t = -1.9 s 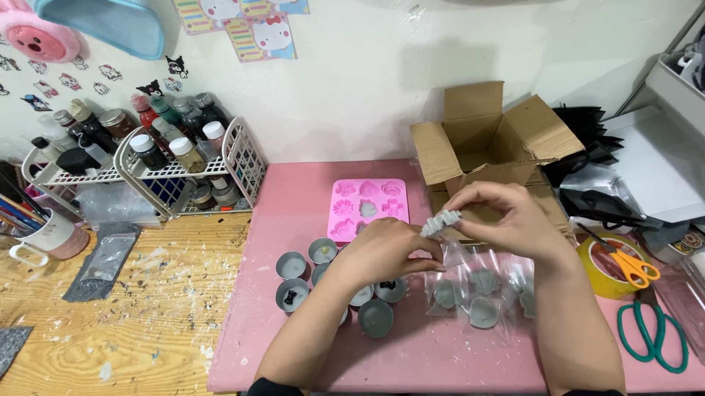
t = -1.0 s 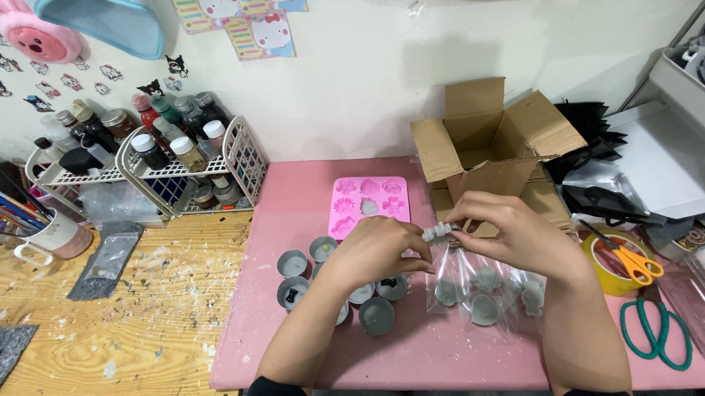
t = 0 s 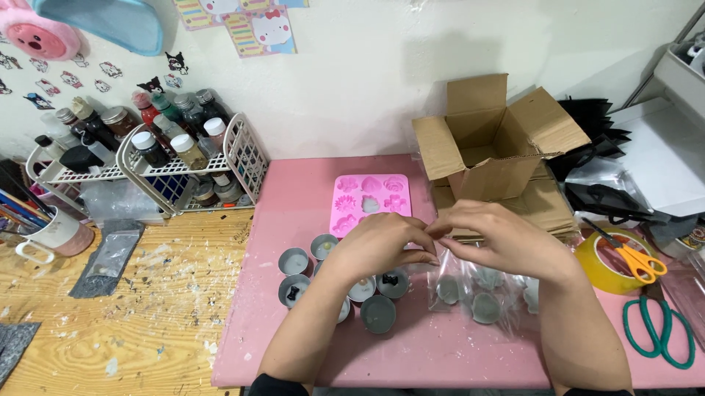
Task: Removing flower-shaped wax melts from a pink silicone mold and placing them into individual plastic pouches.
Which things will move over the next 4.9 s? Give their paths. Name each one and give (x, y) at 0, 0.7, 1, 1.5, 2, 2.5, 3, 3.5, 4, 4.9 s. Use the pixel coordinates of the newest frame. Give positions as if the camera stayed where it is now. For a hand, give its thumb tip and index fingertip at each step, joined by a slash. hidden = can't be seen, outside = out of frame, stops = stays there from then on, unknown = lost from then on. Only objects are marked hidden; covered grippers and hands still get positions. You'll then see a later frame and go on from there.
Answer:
gray spiky flower wax melt: (437, 234) (435, 229) (432, 212) (538, 285) (535, 316) (522, 317) stops
clear plastic pouch: (449, 264) (434, 211) (431, 191) (540, 267) (537, 302) (522, 307) stops
clear plastic pouch: hidden hidden hidden hidden hidden hidden hidden hidden (626, 154) (465, 313)
left hand: (431, 266)/(429, 256) (424, 219)/(407, 169) (417, 205)/(421, 198) (486, 343)/(492, 301) (498, 356)/(495, 318) (499, 358)/(502, 318) (507, 379)/(512, 330) (505, 372)/(507, 324) (502, 360)/(507, 322) (460, 280)/(459, 271)
right hand: (445, 249)/(430, 230) (452, 208)/(445, 196) (453, 219)/(448, 201) (564, 296)/(570, 280) (532, 322)/(556, 297) (563, 302)/(577, 279) (598, 177)/(618, 151) (607, 167)/(616, 145) (650, 156)/(653, 161) (475, 317)/(478, 294)

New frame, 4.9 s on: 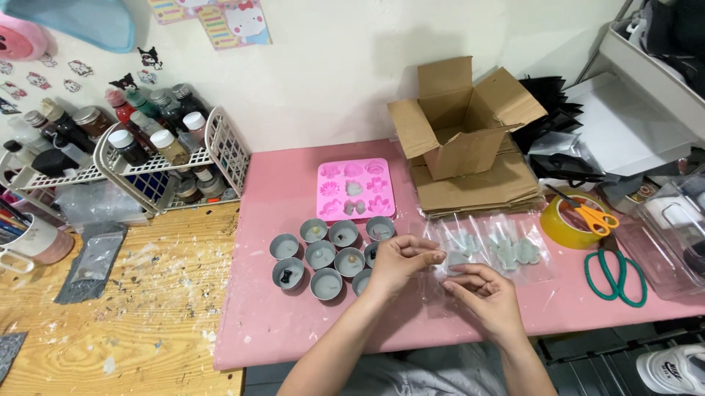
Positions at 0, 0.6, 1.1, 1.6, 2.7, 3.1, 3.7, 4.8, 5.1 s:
gray rounded flower wax melt: (354, 188) (354, 188) (354, 188) (354, 188) (354, 188) (358, 190) (362, 188) (369, 176) (375, 169)
clear plastic pouch: (443, 284) (429, 272) (414, 270) (406, 257) (376, 265) stops
left hand: (435, 254)/(435, 247) (445, 266)/(433, 232) (442, 266)/(429, 230) (430, 258)/(426, 222) (330, 188)/(312, 196) (350, 179)/(347, 186) (359, 182)/(350, 188) stops
right hand: (453, 287)/(454, 267) (454, 278)/(457, 243) (472, 249)/(464, 235) (445, 258)/(445, 252) (415, 234)/(413, 205) (370, 190)/(367, 180) (361, 206)/(365, 179) (373, 178)/(373, 180) (380, 169)/(381, 171)

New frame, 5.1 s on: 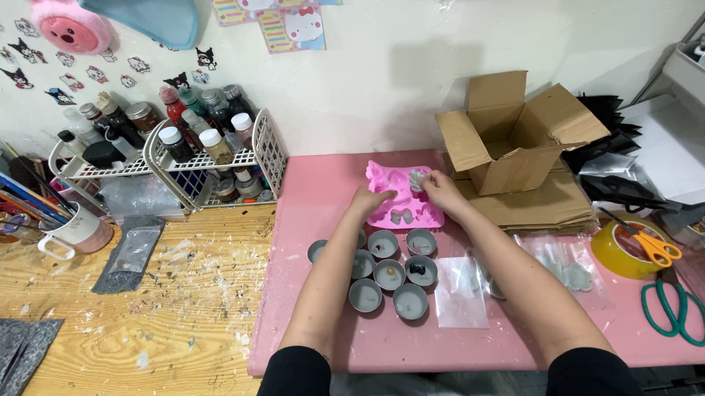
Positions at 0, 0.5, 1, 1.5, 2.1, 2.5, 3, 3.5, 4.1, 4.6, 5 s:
gray rounded flower wax melt: (416, 180) (415, 180) (413, 180) (417, 180) (428, 211) (434, 229) (434, 229) (436, 228) (430, 234) (445, 232) (434, 229)
left hand: (394, 193)/(382, 199) (390, 194)/(374, 198) (389, 196)/(355, 193) (382, 200)/(355, 191) (411, 204)/(423, 221) (425, 238)/(429, 231) (429, 238)/(427, 216) (425, 235)/(424, 220) (422, 234)/(421, 227) (432, 243)/(431, 219) (425, 240)/(421, 226)
right hand: (421, 180)/(421, 183) (418, 179)/(422, 181) (417, 180)/(422, 181) (419, 182)/(422, 180) (444, 224)/(435, 209) (446, 242)/(444, 213) (442, 234)/(435, 241) (440, 232)/(434, 240) (439, 233)/(427, 241) (450, 223)/(442, 238) (453, 221)/(438, 248)

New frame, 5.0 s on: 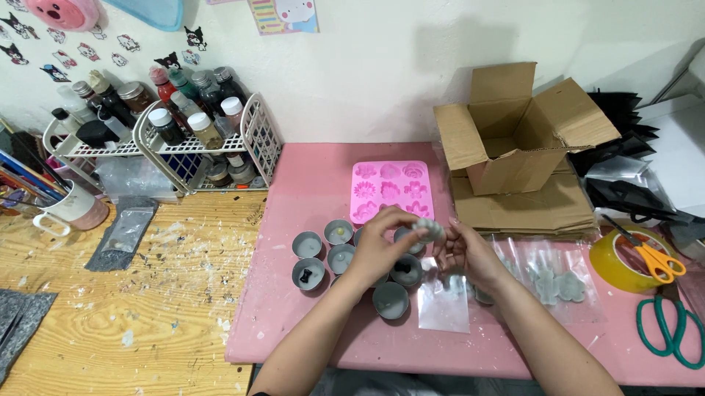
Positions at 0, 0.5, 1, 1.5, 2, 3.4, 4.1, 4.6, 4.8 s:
gray rounded flower wax melt: (428, 230) (420, 232) (443, 237) (476, 207) (473, 203) (441, 244) (441, 248) (443, 252) (454, 248)
clear plastic pouch: (443, 298) (443, 298) (443, 298) (446, 299) (439, 260) (411, 243) (416, 246) (423, 259) (441, 273)
left hand: (423, 239)/(419, 224) (410, 223)/(414, 223) (434, 255)/(431, 234) (432, 276)/(427, 251) (417, 245)/(417, 238) (408, 243)/(411, 233) (408, 245)/(409, 236) (412, 252)/(411, 243) (423, 247)/(423, 237)
right hand: (455, 220)/(437, 246) (435, 232)/(425, 249) (455, 221)/(444, 226) (494, 200)/(486, 194) (483, 209)/(477, 194) (448, 249)/(442, 238) (449, 250)/(442, 241) (455, 257)/(445, 245) (468, 255)/(457, 242)

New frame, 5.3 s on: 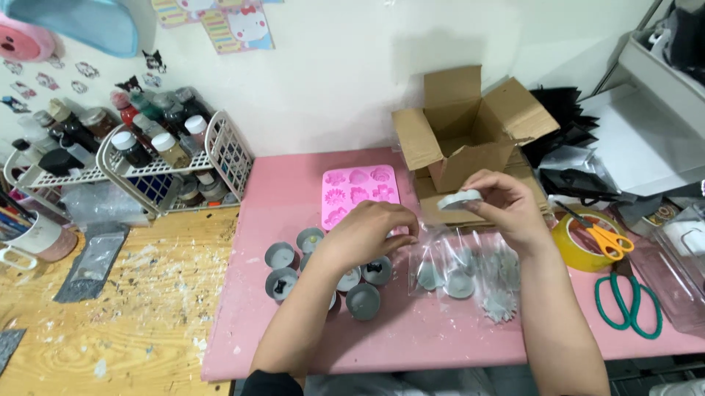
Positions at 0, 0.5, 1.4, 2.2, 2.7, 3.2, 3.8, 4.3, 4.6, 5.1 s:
gray rounded flower wax melt: (459, 200) (416, 202) (422, 226) (476, 263) (461, 292) stops
clear plastic pouch: (430, 253) (426, 243) (423, 234) (475, 250) (462, 283) (467, 283) (466, 290) stops
clear plastic pouch: hidden hidden hidden hidden hidden hidden (560, 156) (560, 154) (559, 157) (605, 152)
left hand: (412, 240)/(410, 232) (411, 244)/(410, 236) (408, 227)/(403, 219) (457, 273)/(442, 229) (455, 329)/(461, 305) (457, 328)/(465, 301) (390, 252)/(393, 246) (387, 250)/(389, 243) (391, 254)/(394, 248) (394, 253)/(398, 243)
right hand: (469, 207)/(469, 193) (422, 199)/(417, 186) (420, 210)/(409, 182) (501, 274)/(504, 245) (484, 311)/(496, 292) (510, 307)/(521, 290) (564, 166)/(572, 147) (574, 154)/(575, 148) (568, 163)/(575, 147) (620, 137)/(608, 128)

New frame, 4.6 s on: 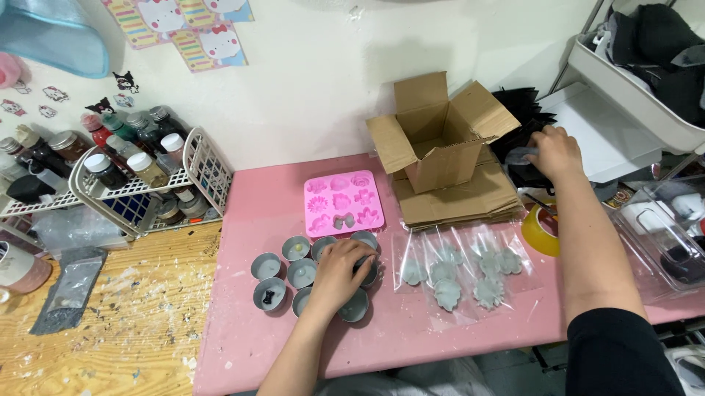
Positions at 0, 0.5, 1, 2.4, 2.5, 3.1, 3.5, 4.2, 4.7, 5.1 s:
clear plastic pouch: (521, 156) (559, 150) (401, 269) (390, 257) (390, 256) (384, 255) (384, 249) (368, 248) (324, 227) (279, 211)
left hand: (370, 262)/(373, 255) (372, 261)/(375, 251) (386, 241)/(401, 242) (379, 247)/(376, 234) (381, 249)/(377, 235) (373, 252)/(377, 232) (360, 246)/(362, 218) (374, 259)/(363, 217) (337, 231)/(336, 226) (283, 221)/(274, 215)
right hand: (529, 161)/(534, 146) (571, 136)/(559, 127) (420, 288)/(405, 266) (399, 247)/(402, 209) (389, 249)/(386, 216) (389, 236)/(376, 231) (397, 220)/(383, 227) (385, 247)/(377, 232) (375, 210)/(362, 200) (354, 227)/(361, 203)

